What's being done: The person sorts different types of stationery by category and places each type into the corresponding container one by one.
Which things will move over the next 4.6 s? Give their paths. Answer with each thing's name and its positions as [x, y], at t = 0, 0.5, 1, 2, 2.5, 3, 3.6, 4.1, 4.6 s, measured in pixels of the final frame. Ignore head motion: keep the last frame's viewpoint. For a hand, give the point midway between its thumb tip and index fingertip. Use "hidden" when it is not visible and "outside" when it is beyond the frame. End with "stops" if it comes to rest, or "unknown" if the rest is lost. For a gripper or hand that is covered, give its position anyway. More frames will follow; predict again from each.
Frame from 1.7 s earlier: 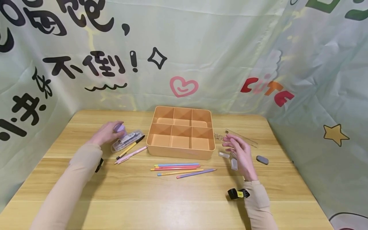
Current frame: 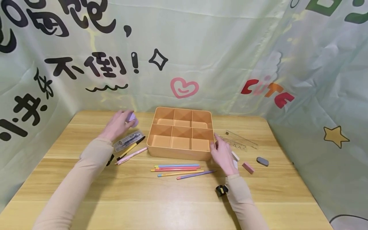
small purple pencil sharpener: [132, 119] [142, 114] [154, 111] [164, 118] [166, 120] stops
left hand: [136, 116] [146, 110] [158, 108] [169, 117] [170, 120] [169, 122] [168, 123] [171, 121] [172, 120]

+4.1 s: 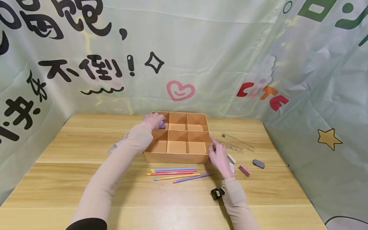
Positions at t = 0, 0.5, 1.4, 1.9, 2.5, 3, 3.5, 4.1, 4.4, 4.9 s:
left hand: [168, 124] [168, 123] [160, 122] [158, 126] [155, 136] stops
right hand: [213, 141] [213, 141] [213, 141] [213, 141] [213, 141] [213, 141] [211, 140] [219, 142] [227, 143] [236, 146]

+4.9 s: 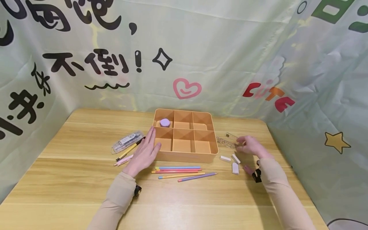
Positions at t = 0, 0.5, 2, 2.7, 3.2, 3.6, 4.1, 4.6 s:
clear stencil ruler: [229, 144] [230, 144] [229, 141] [234, 134] [234, 127] [229, 123] [222, 121] [216, 120]
right hand: [241, 146] [241, 149] [243, 148] [247, 137] [247, 131] [241, 127] [235, 124] [228, 121]

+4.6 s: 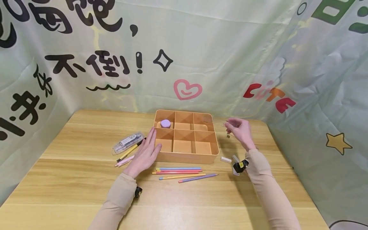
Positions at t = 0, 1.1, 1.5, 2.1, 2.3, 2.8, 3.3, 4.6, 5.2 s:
clear stencil ruler: [216, 121] [209, 127] stops
clear straight ruler with a dark logo: [236, 139] [236, 139] [236, 139] [236, 139] [236, 139] [236, 139] [236, 139] [236, 139] [245, 142]
right hand: [229, 122] [222, 121] [221, 121] [220, 122] [221, 121] [227, 120] [236, 127] [246, 141] [253, 146]

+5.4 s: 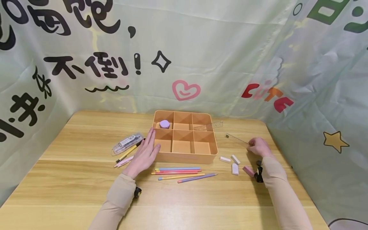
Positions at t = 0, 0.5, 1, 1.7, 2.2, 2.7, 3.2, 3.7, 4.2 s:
clear straight ruler with a dark logo: [240, 141] [241, 140] [241, 141] [239, 141] [241, 135] [243, 130] [243, 129] [242, 124] [237, 117]
right hand: [253, 146] [254, 147] [254, 147] [252, 146] [253, 139] [255, 136] [257, 132] [258, 125] [253, 120]

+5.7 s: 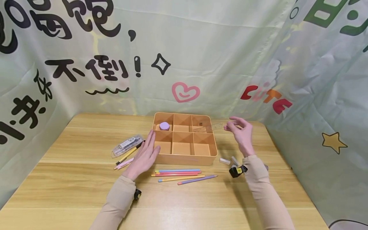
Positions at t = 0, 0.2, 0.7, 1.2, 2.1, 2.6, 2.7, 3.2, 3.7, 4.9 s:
clear straight ruler with a dark logo: [215, 125] [213, 125] [210, 125] stops
right hand: [231, 120] [228, 120] [223, 120] [222, 120] [219, 140] [216, 141] stops

